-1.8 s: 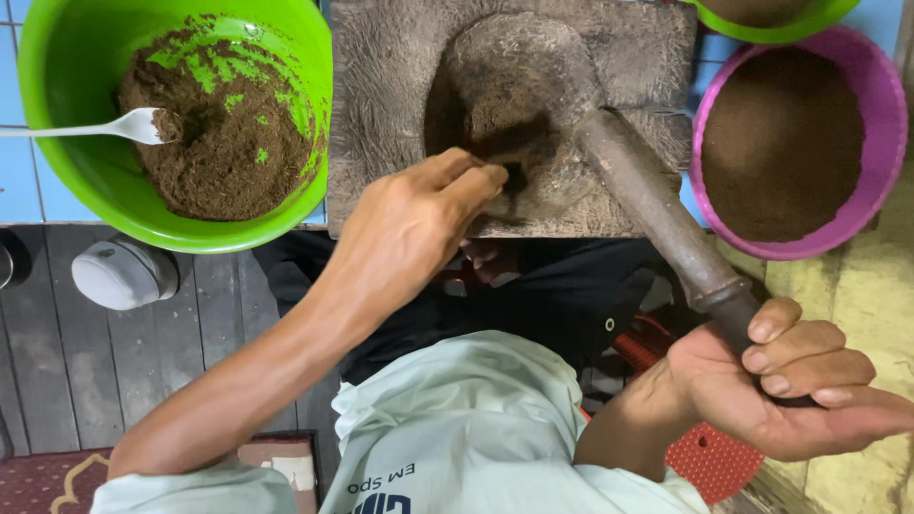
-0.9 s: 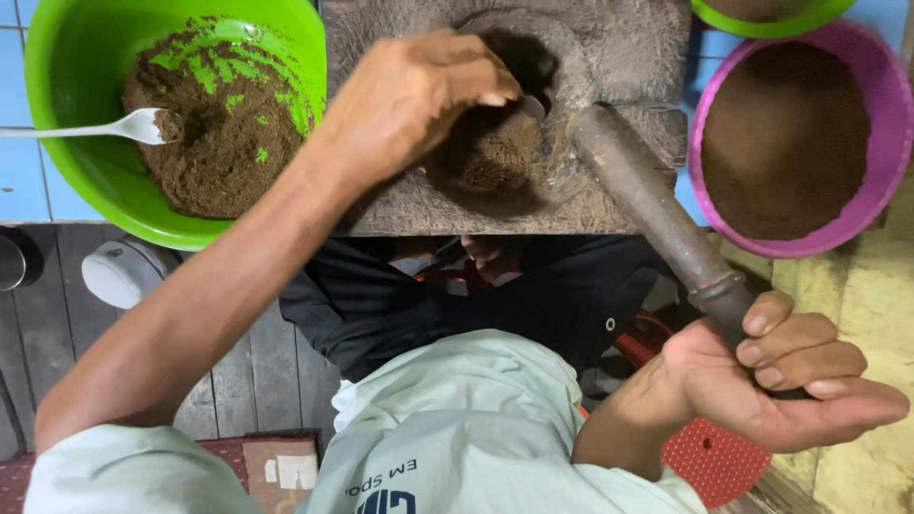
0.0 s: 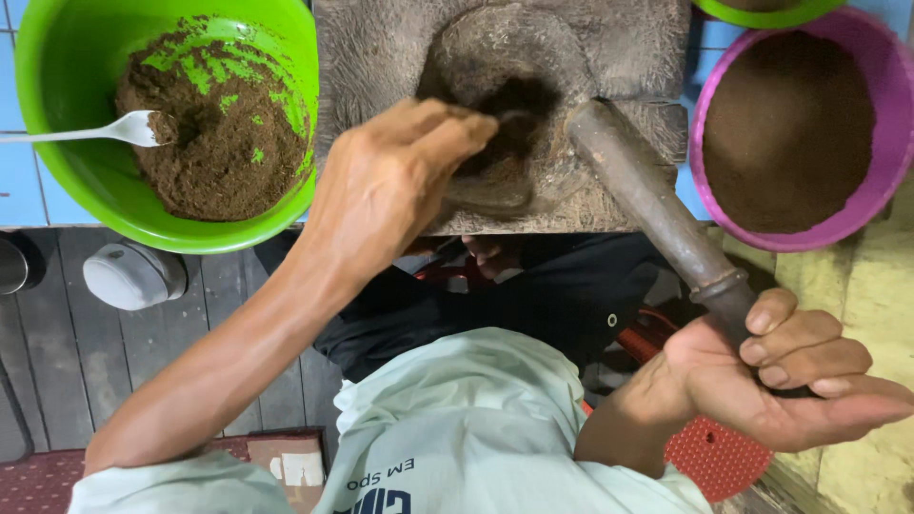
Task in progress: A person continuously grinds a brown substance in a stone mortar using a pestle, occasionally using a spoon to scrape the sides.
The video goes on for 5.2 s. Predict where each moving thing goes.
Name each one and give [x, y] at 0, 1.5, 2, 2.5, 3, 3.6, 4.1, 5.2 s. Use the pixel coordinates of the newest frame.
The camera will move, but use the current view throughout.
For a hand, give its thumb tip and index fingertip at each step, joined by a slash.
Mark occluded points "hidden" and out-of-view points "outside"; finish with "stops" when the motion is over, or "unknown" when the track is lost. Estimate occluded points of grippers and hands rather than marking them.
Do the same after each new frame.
metal spoon: hidden hidden [462, 105] [485, 114] [511, 125] [480, 161] hidden [471, 92]
left hand: [441, 151]/[490, 125] [441, 117]/[467, 99] [432, 87]/[451, 94] [441, 105]/[447, 91] [477, 170]/[499, 140] [453, 197]/[469, 173] [462, 134]/[475, 111] [453, 133]/[464, 98]

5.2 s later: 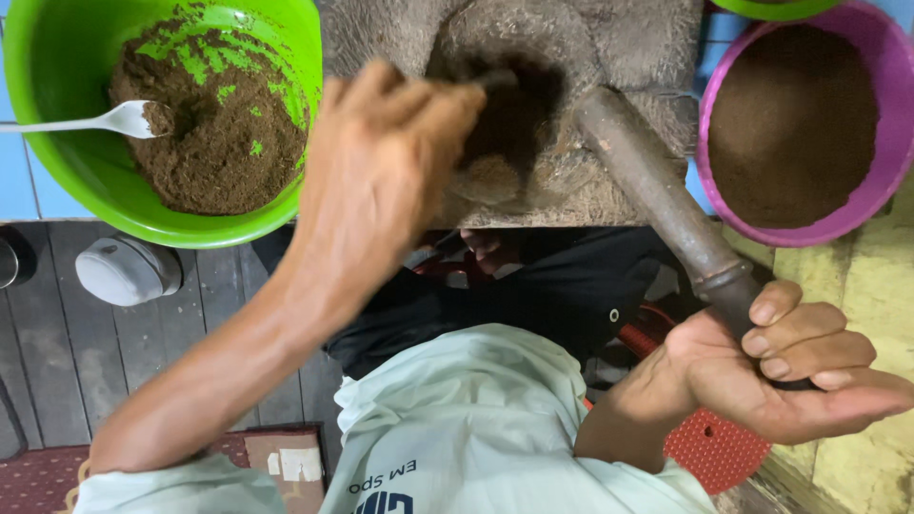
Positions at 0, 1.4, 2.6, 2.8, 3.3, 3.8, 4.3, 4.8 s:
long dark pestle: [688, 228] [691, 200] [572, 120] [592, 122] [608, 99] [560, 105] [578, 137] [598, 149]
left hand: [464, 125]/[475, 90] [430, 103]/[435, 78] [402, 106]/[414, 60] [397, 113]/[412, 59] [404, 101]/[419, 58] [412, 100]/[421, 59] stops
right hand: [892, 408]/[821, 382] outside/[839, 321] [659, 63]/[647, 107] [705, 69]/[637, 139] [742, 7]/[661, 133] [640, 24]/[610, 127] [662, 81]/[671, 113] [647, 145]/[666, 166]

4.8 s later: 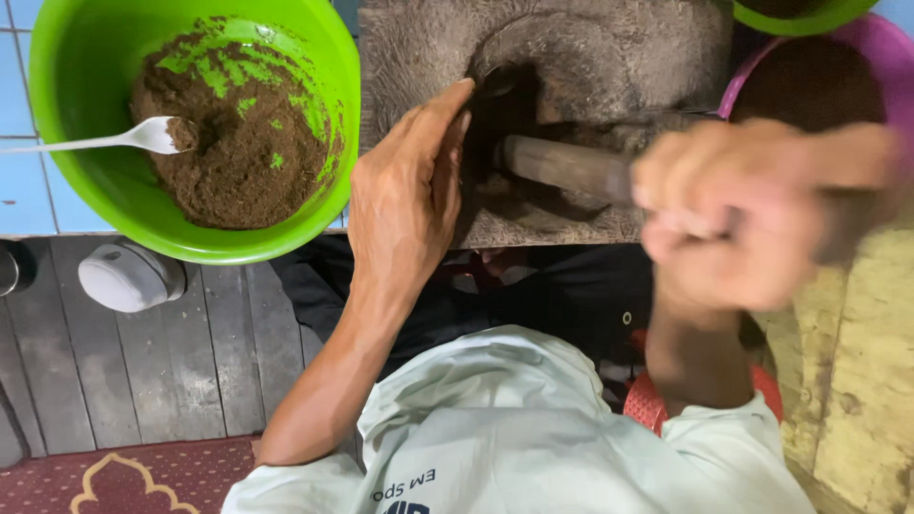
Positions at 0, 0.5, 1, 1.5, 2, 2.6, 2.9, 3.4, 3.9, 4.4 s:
long dark pestle: [650, 181] [700, 193] [701, 176] [688, 168] [713, 236] [710, 239] stops
metal spoon: hidden hidden hidden hidden hidden hidden hidden hidden [550, 137] [521, 121]
left hand: [456, 128]/[469, 87] [464, 130]/[478, 92] [469, 127]/[482, 90] [495, 134]/[506, 96] [475, 158]/[522, 114] [497, 208]/[520, 180] [460, 175]/[488, 138] [502, 216]/[529, 173] [507, 169]/[544, 140] [494, 157]/[517, 133]
right hand: [697, 178]/[722, 203] [711, 233]/[852, 199] [750, 232]/[775, 246] [797, 129]/[779, 161] outside/[863, 371] outside/[860, 377] [906, 409]/[849, 382] outside/[859, 381] outside/[852, 374] outside/[856, 380]

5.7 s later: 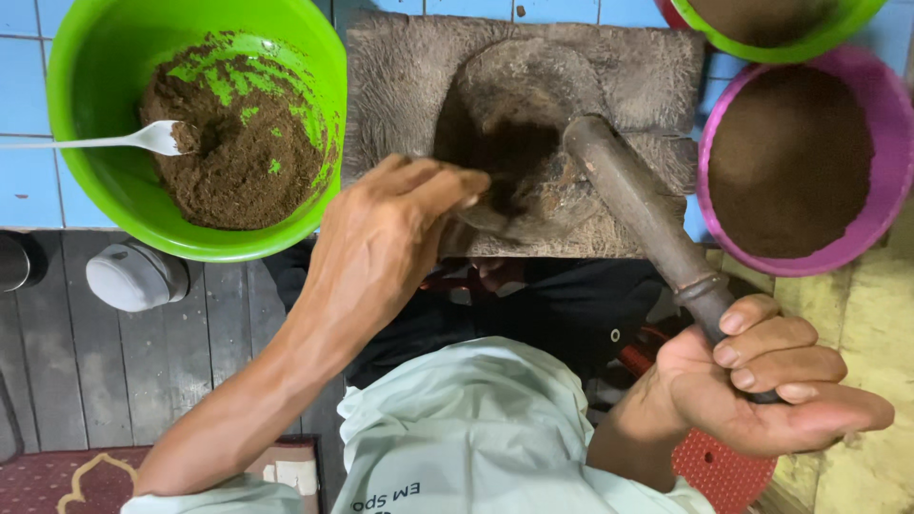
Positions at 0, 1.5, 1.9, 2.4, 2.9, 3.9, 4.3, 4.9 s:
metal spoon: hidden [475, 131] [488, 141] hidden hidden [432, 137] stops
left hand: [445, 210]/[483, 181] [434, 156]/[467, 140] [461, 159]/[479, 145] [433, 130]/[461, 111] [440, 140]/[415, 76] [534, 195]/[551, 150] [530, 184]/[528, 182] [510, 176]/[519, 172]
right hand: [857, 420]/[798, 393] [849, 422]/[796, 394] [851, 421]/[796, 399] [840, 422]/[790, 398] [910, 367]/[811, 352] [876, 299]/[803, 324] [875, 306]/[810, 325] [873, 310]/[800, 329]

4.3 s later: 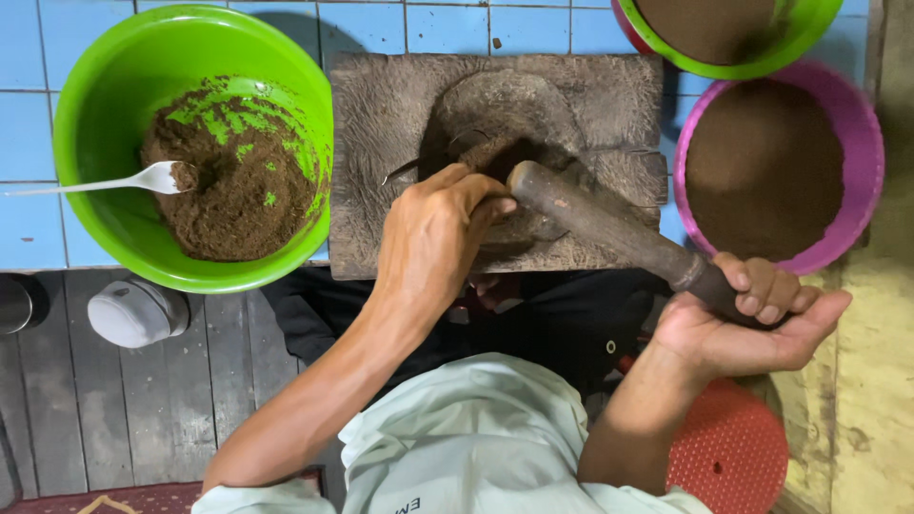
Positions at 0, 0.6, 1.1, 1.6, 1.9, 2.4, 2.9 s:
left hand: [507, 203]/[505, 202] [488, 197]/[496, 192] [489, 198]/[499, 199] [557, 200]/[557, 149] [507, 183]/[525, 179] [517, 186]/[529, 183] [461, 161]/[421, 177]
right hand: [841, 303]/[783, 324] [838, 307]/[774, 329] [834, 303]/[776, 326] [839, 307]/[773, 333] [841, 310]/[780, 330] [828, 306]/[769, 330] [833, 324]/[769, 339]

